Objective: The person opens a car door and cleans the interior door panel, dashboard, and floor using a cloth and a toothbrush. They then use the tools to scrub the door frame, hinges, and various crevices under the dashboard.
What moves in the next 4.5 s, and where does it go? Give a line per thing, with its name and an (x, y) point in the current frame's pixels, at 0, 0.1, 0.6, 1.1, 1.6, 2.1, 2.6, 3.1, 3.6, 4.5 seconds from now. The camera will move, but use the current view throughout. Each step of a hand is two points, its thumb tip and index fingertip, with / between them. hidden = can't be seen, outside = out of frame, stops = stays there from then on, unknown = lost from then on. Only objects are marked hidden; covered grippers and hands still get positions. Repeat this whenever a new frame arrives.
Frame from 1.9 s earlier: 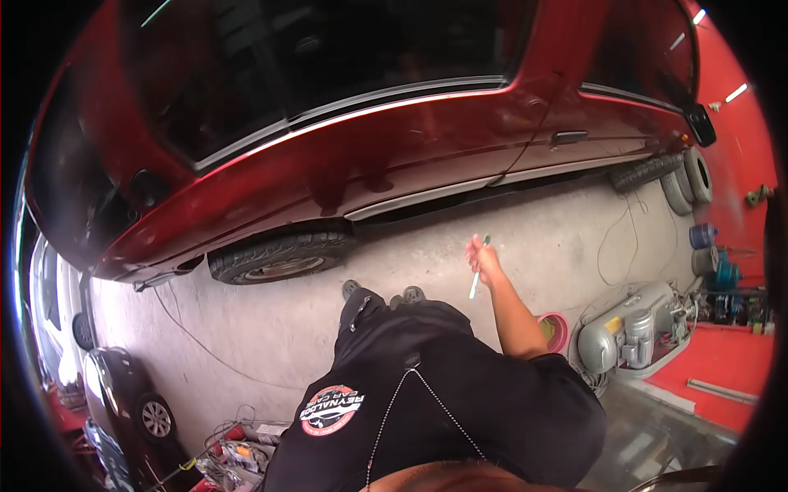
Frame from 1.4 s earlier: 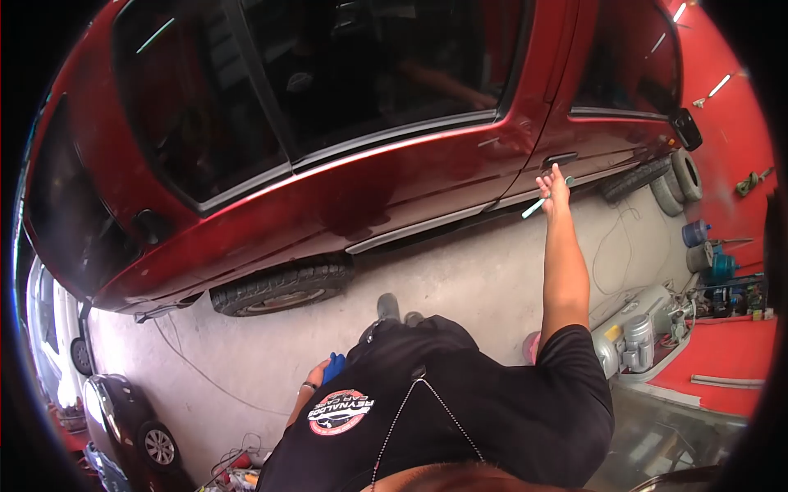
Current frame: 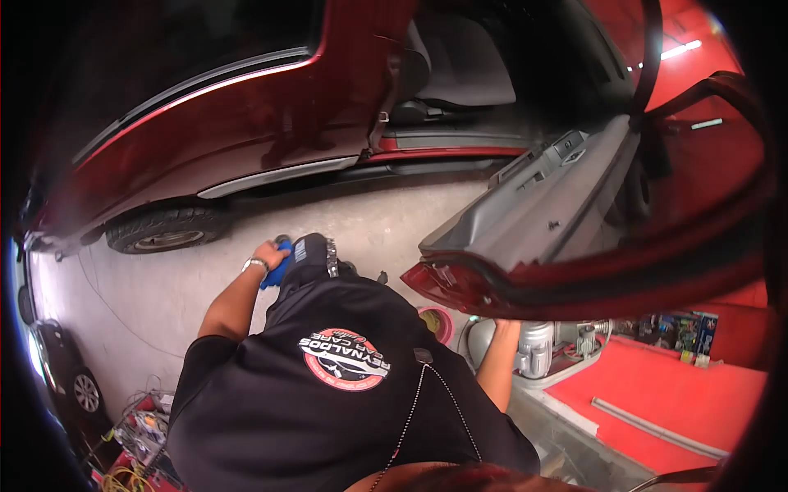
red car door with grey inner panel: (591, 209) (579, 218) (596, 173) stops
blue cloth: (278, 264) (298, 247) (411, 176) (499, 130) (488, 77) (472, 85) (485, 78) (497, 76) stops
mint green toothbrush: hidden hidden hidden (537, 210) (558, 199) (559, 197) (561, 198) (578, 128) (571, 130) (604, 122)
left hand: (289, 252)/(274, 248) (311, 236)/(295, 229) (425, 182)/(420, 169) (510, 132)/(501, 125) (503, 90)/(494, 75) (493, 96)/(470, 80) (498, 84)/(489, 74) (513, 76)/(509, 69) stops
right hand: (510, 275)/(502, 271) (516, 312)/(510, 309) (492, 388)/(493, 389) (533, 203)/(527, 204) (560, 191)/(550, 189) (558, 195)/(550, 190) (562, 196)/(554, 195) (581, 127)/(573, 127) (572, 131)/(566, 130) (599, 119)/(598, 119)

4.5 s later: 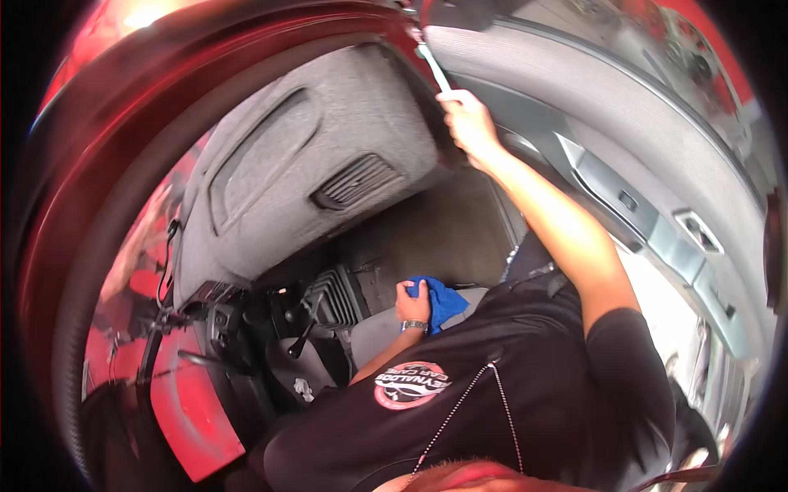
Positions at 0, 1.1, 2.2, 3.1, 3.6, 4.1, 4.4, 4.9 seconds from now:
mint green toothbrush: (441, 81) (438, 68) (423, 53) (431, 58) (432, 64) (432, 73) (439, 81) (419, 60)
right hand: (444, 97)/(437, 95) (439, 84)/(439, 83) (419, 62)/(417, 65) (427, 70)/(427, 71) (431, 78)/(433, 87) (435, 87)/(436, 88) (444, 96)/(444, 95) (429, 85)/(432, 71)

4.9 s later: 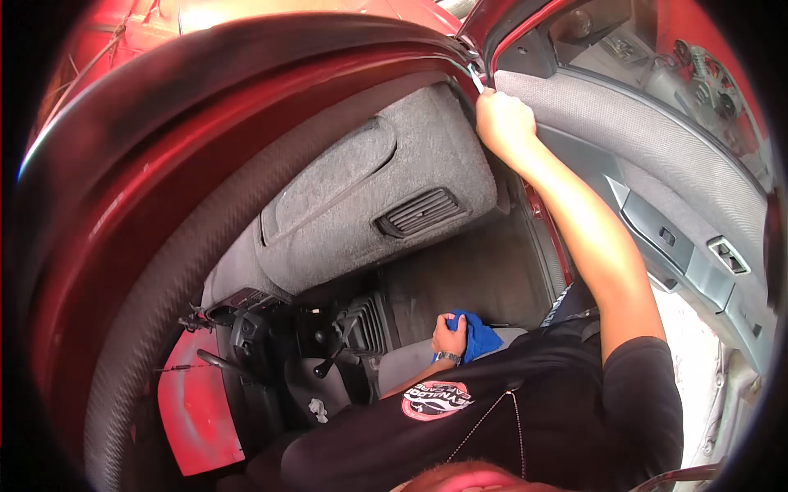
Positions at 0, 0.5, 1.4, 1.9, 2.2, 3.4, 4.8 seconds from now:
blue cloth: (475, 336) (475, 337) (475, 341) (473, 340) (474, 341) (536, 277) (536, 274)
mint green toothbrush: (480, 87) (488, 94) (505, 129) (498, 114) (501, 120) hidden hidden
left hand: (462, 316)/(451, 318) (461, 317)/(451, 318) (463, 317)/(452, 319) (463, 317)/(452, 318) (462, 318)/(451, 319) (548, 263)/(550, 261) (546, 255)/(548, 252)
right hand: (489, 111)/(491, 99) (499, 127)/(498, 106) (515, 149)/(511, 147) (501, 129)/(498, 137) (504, 134)/(503, 143) (513, 133)/(505, 145) (502, 135)/(504, 145)

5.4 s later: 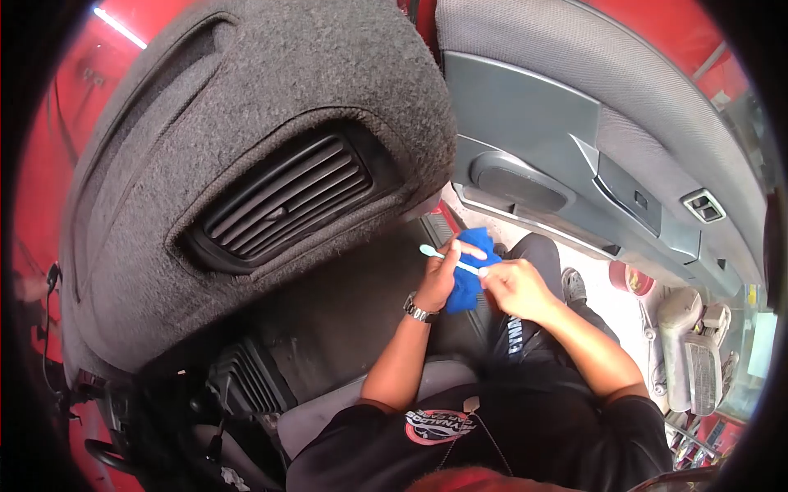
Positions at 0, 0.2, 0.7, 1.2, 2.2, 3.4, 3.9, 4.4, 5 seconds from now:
red car door with grey inner panel: (628, 141) (628, 141) (628, 141) (628, 141) (663, 167) (640, 144) (629, 130) (600, 173) (600, 173)
blue cloth: (469, 269) (472, 273) (461, 263) (478, 267) (480, 290) (473, 294) (547, 245) (514, 277) (480, 272)
mint green toothbrush: (463, 266) (468, 279) (449, 276) (459, 287) (476, 282) (471, 279) (558, 213) (497, 242) hidden
left hand: (458, 246)/(476, 250) (456, 251)/(476, 268) (438, 264)/(466, 248) (454, 274)/(467, 259) (472, 267)/(481, 264) (467, 265)/(476, 266) (571, 168)/(562, 196) (480, 266)/(497, 259) (466, 237)/(477, 242)
right hand: (482, 278)/(485, 281) (505, 246)/(499, 235) (487, 218)/(485, 220) (498, 231)/(496, 225) (616, 220)/(642, 188) (606, 200)/(623, 172) (626, 187)/(637, 163) (522, 245)/(528, 235) (428, 48)/(432, 40)

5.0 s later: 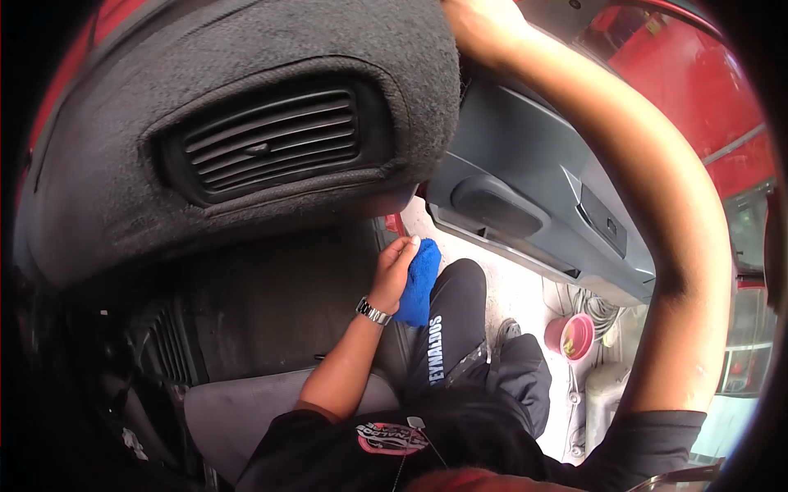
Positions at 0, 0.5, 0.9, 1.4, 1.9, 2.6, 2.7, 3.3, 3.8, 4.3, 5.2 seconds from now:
blue cloth: (420, 282) (427, 286) (431, 286) (436, 287) (441, 288) (445, 292) (447, 291) (445, 291) (447, 297) (441, 291) (447, 297)
left hand: (414, 239)/(424, 248) (423, 243)/(436, 250) (427, 246)/(438, 254) (435, 247)/(445, 253) (436, 244)/(448, 251) (438, 247)/(452, 254) (440, 248)/(454, 255) (436, 246)/(452, 252) (435, 251)/(451, 258) (428, 244)/(445, 249) (435, 250)/(451, 255)
right hand: (443, 25)/(450, 21) (447, 15)/(455, 11) (447, 8)/outside (452, 16)/(466, 11) (433, 5)/(454, 3) (468, 19)/(479, 10) (462, 17)/(476, 15) (511, 0)/outside (480, 29)/(484, 26) (498, 19)/(504, 13) (497, 25)/(499, 15)

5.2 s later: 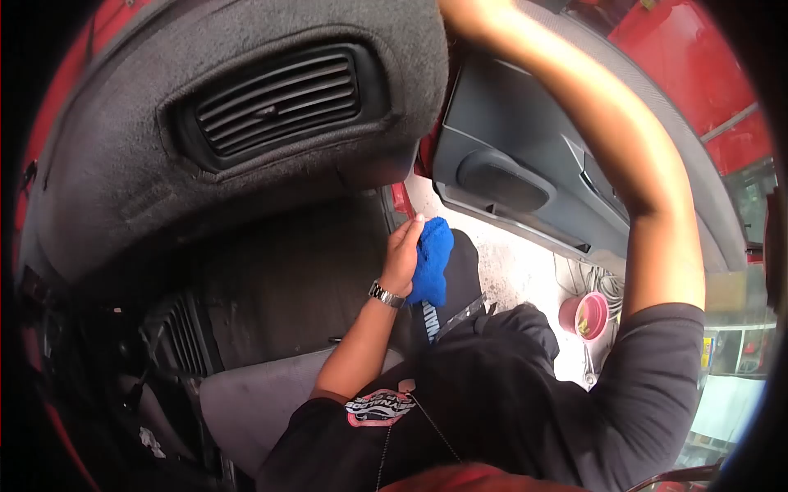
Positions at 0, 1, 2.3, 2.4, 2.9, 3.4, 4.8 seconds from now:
left hand: (416, 215)/(434, 221) (418, 215)/(430, 222) (427, 213)/(439, 220) (427, 213)/(439, 221) (431, 213)/(442, 222) (432, 212)/(444, 221) (440, 217)/(451, 226)
right hand: (439, 1)/outside (430, 50)/(432, 39) (425, 61)/(429, 57) (406, 62)/(402, 68) (419, 40)/(393, 41) (421, 39)/(397, 38) (420, 40)/(409, 42)

